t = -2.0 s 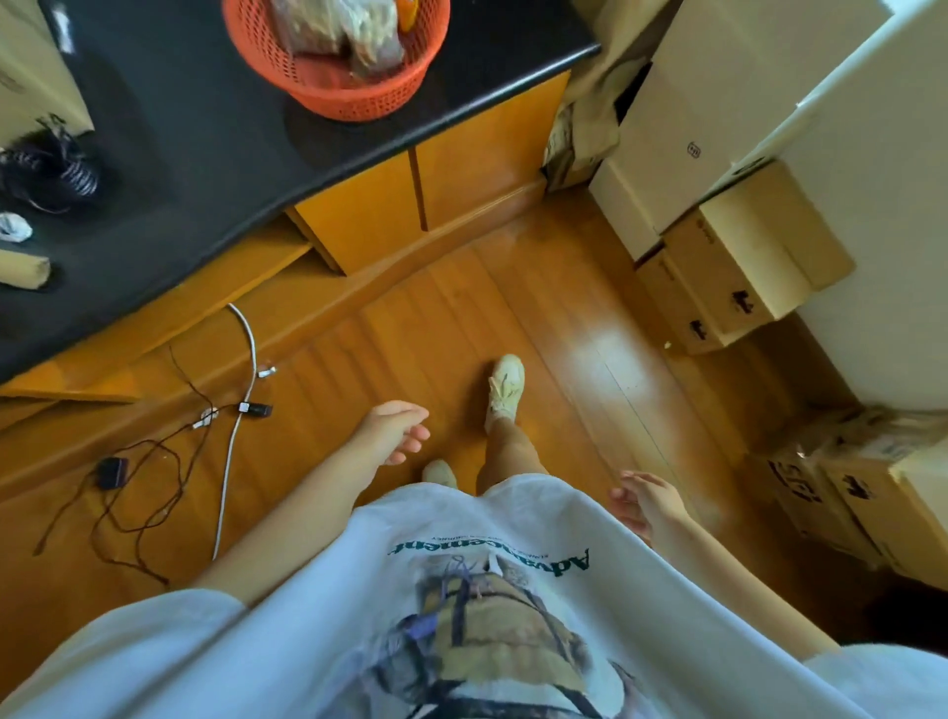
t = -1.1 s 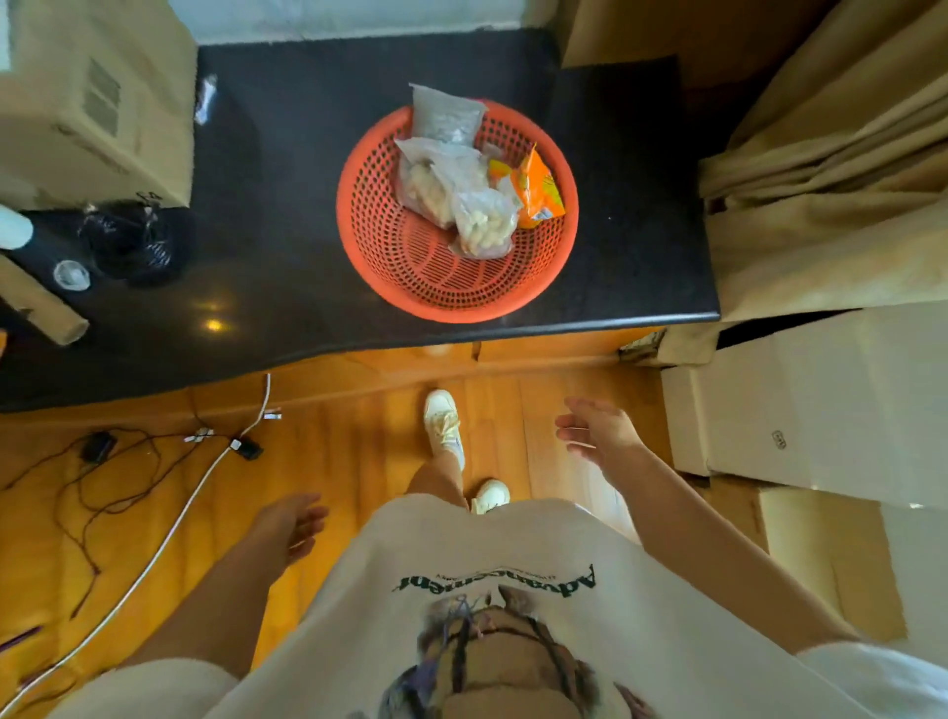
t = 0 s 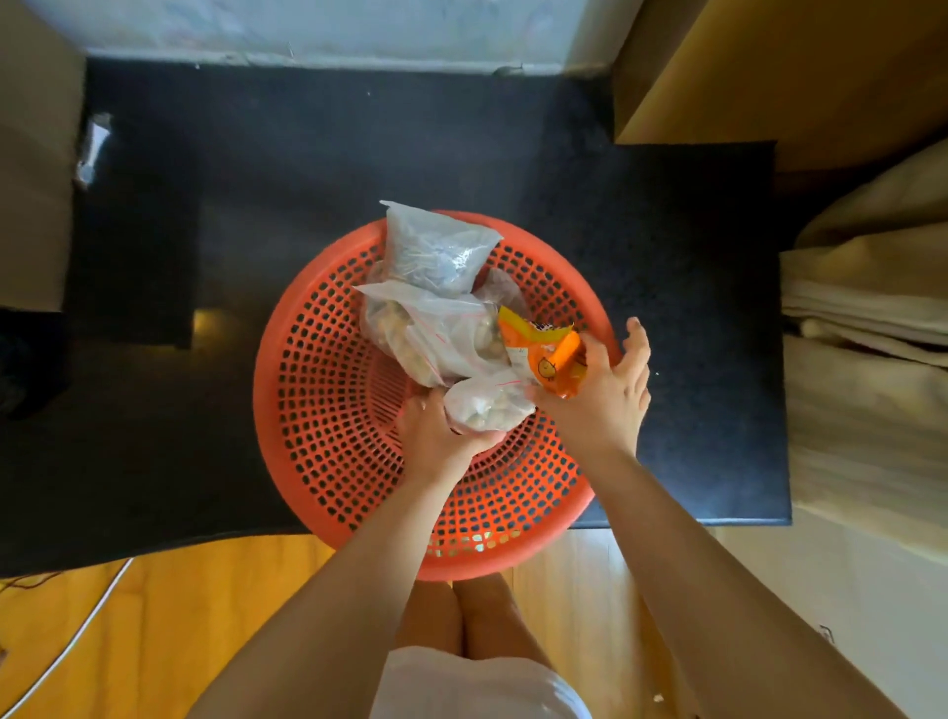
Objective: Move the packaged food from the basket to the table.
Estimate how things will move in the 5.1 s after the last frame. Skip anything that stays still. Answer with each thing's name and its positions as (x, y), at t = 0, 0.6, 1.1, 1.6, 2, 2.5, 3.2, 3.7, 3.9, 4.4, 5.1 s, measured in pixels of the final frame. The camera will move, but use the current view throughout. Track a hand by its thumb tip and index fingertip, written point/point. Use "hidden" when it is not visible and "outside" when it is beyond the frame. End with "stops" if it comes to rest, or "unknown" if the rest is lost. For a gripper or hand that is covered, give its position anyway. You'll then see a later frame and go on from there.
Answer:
orange snack packet: (545, 354) (716, 440) outside hidden hidden hidden hidden hidden hidden hidden outside
clear bag of peanuts and seeds: (489, 402) (453, 441) outside hidden hidden hidden hidden hidden hidden hidden outside
left hand: (503, 428)/(457, 391) (484, 492)/(474, 409) outside/(568, 634) unknown
right hand: (523, 380)/(574, 334) (720, 490)/(721, 412) outside unknown

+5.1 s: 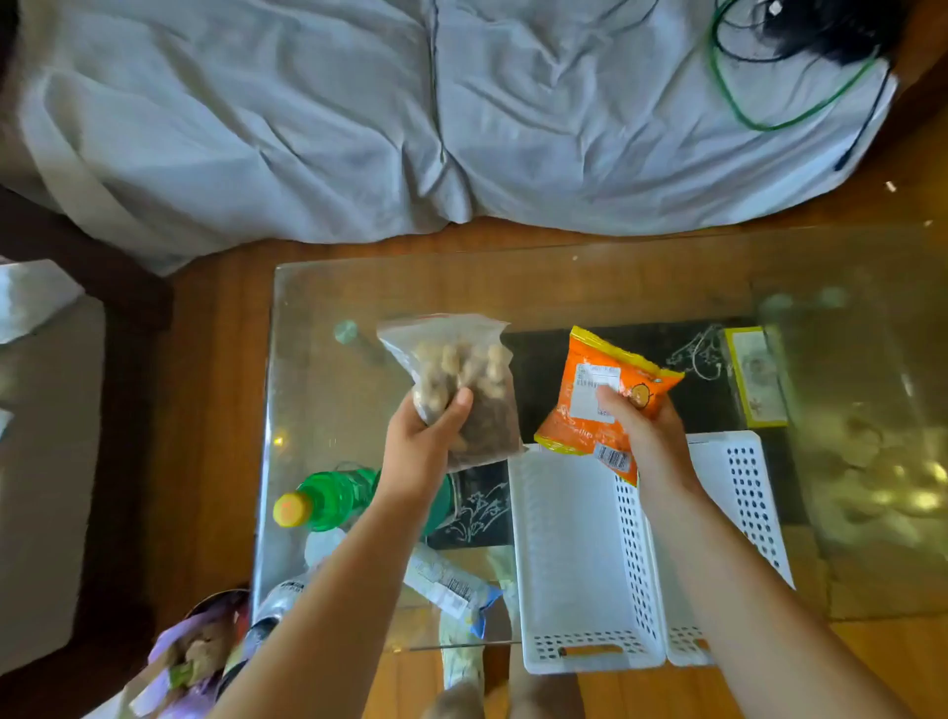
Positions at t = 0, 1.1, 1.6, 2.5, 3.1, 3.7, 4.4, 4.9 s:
orange snack packet: (609, 403) (553, 396) (532, 411) hidden hidden hidden hidden hidden
clear bag of peanuts and seeds: (456, 388) (471, 387) (446, 406) hidden hidden hidden hidden hidden
left hand: (466, 395)/(466, 393) (482, 389)/(445, 375) (392, 560)/(401, 553) outside outside outside unknown
right hand: (597, 384)/(611, 371) (559, 392)/(590, 370) (513, 496)/(501, 496) outside outside outside outside unknown

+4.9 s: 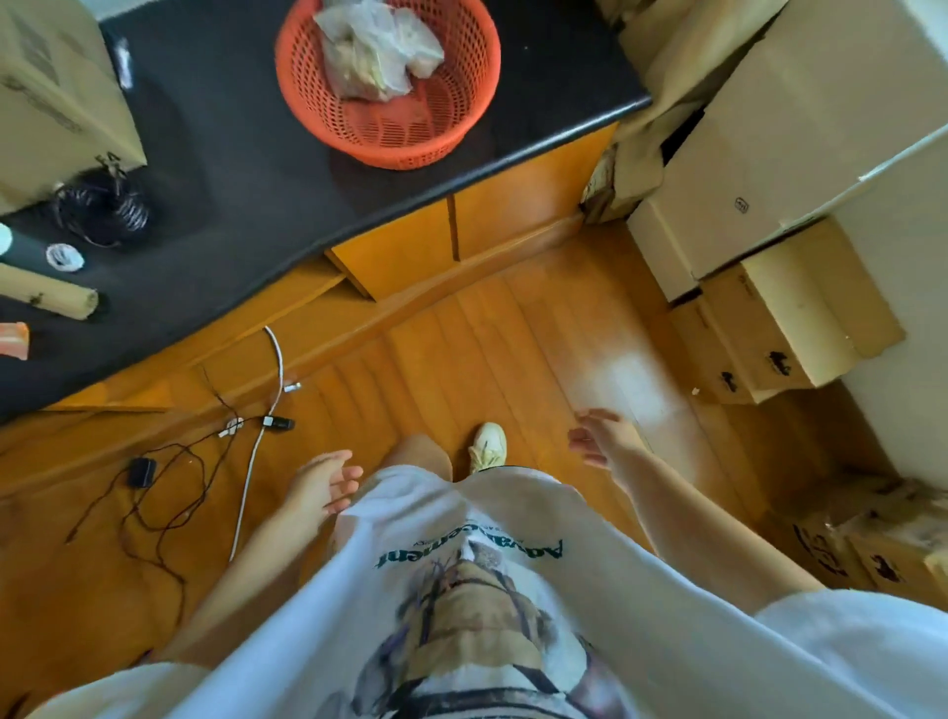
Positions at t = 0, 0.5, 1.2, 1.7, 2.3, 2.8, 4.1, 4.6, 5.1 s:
clear bag of peanuts and seeds: (360, 67) (360, 67) (360, 67) (363, 66) (364, 68) (399, 99) (490, 45) (574, 655) outside
clear bag of peanuts and seeds: (416, 45) (416, 45) (416, 45) (416, 45) (429, 24) (442, 52) (602, 217) outside outside
left hand: (343, 458)/(352, 454) (313, 333)/(326, 341) (373, 100)/(374, 93) (373, 89)/(339, 62) (362, 90)/(334, 74) (368, 118)/(376, 95) (506, 25)/(527, 58) (606, 651)/(599, 653) outside
right hand: (576, 416)/(572, 412) (539, 262)/(533, 262) (463, 74)/(455, 67) (420, 97)/(447, 50) (432, 9)/(428, 12) (418, 78)/(441, 69) (571, 179)/(615, 202) outside outside

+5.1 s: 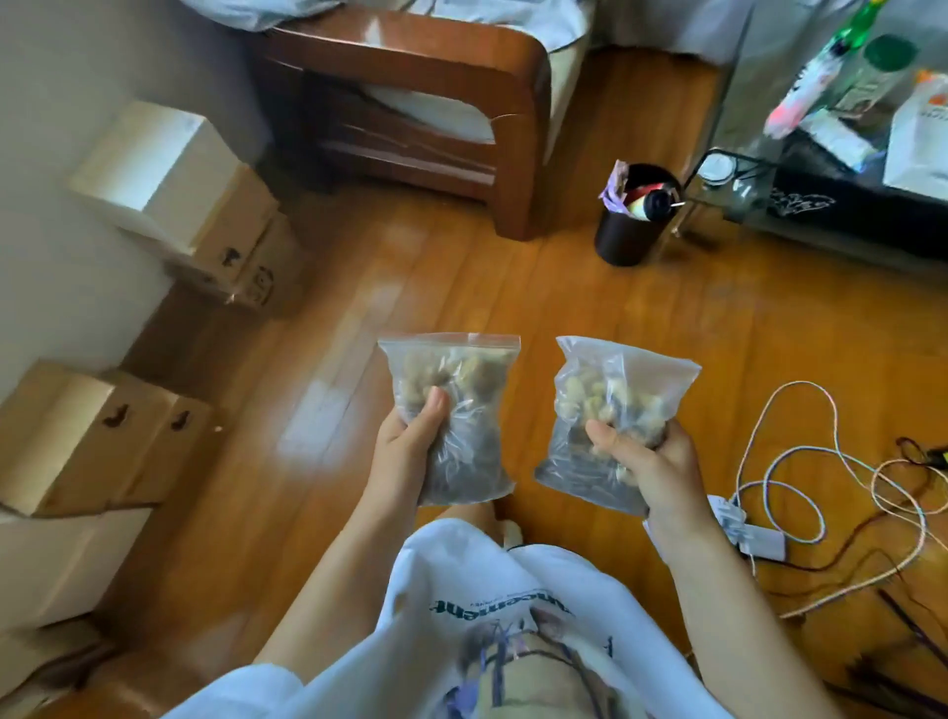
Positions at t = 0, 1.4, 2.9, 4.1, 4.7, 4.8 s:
clear bag of peanuts and seeds: (452, 418) outside outside outside outside outside
clear bag of peanuts and seeds: (615, 424) outside outside outside outside outside
left hand: (453, 392)/(470, 396) outside outside outside outside outside
right hand: (583, 426)/(600, 402) outside outside outside outside outside

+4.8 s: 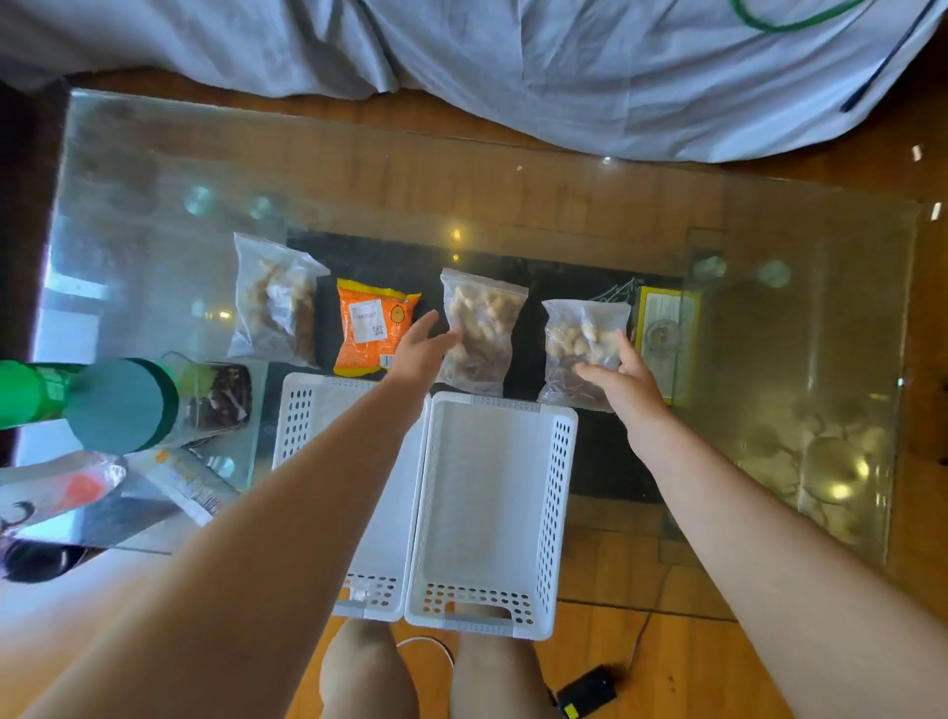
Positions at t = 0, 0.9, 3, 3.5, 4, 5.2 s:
clear bag of peanuts and seeds: (584, 353) (559, 360) stops
left hand: (457, 331)/(441, 313) outside outside outside outside outside
right hand: (573, 360)/(606, 324) outside unknown

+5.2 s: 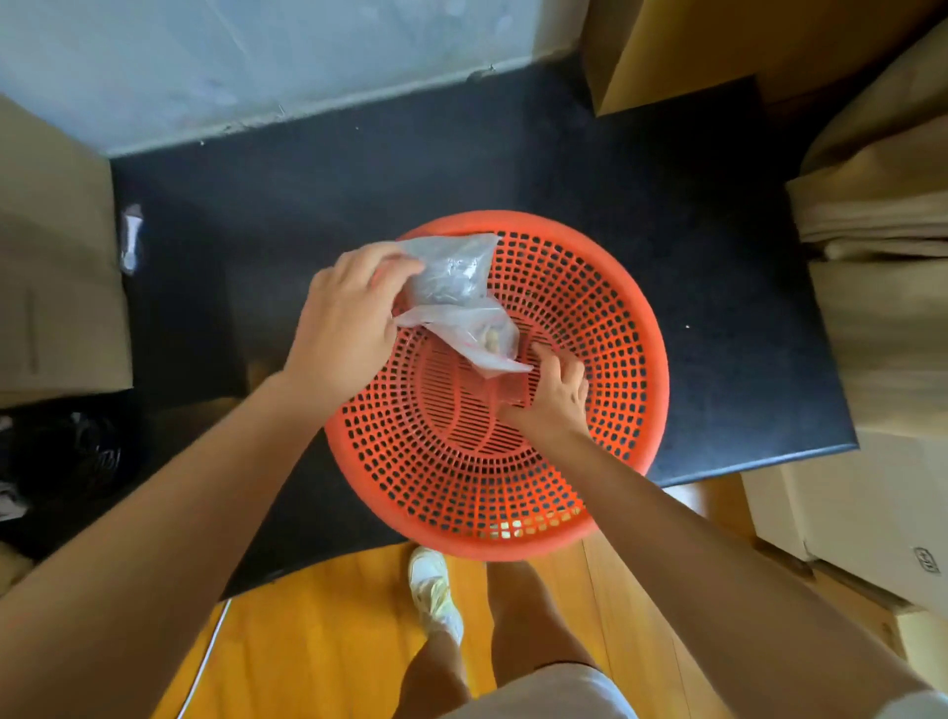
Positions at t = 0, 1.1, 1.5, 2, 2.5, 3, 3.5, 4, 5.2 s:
clear bag of peanuts and seeds: (447, 270) (459, 315) outside hidden hidden hidden hidden hidden hidden
clear bag of peanuts and seeds: (477, 336) (601, 401) outside outside outside outside hidden outside outside
left hand: (377, 311)/(412, 264) (454, 337)/(449, 324) (346, 602)/(379, 599) outside unknown
right hand: (491, 401)/(535, 343) (587, 416)/(574, 405) outside outside unknown

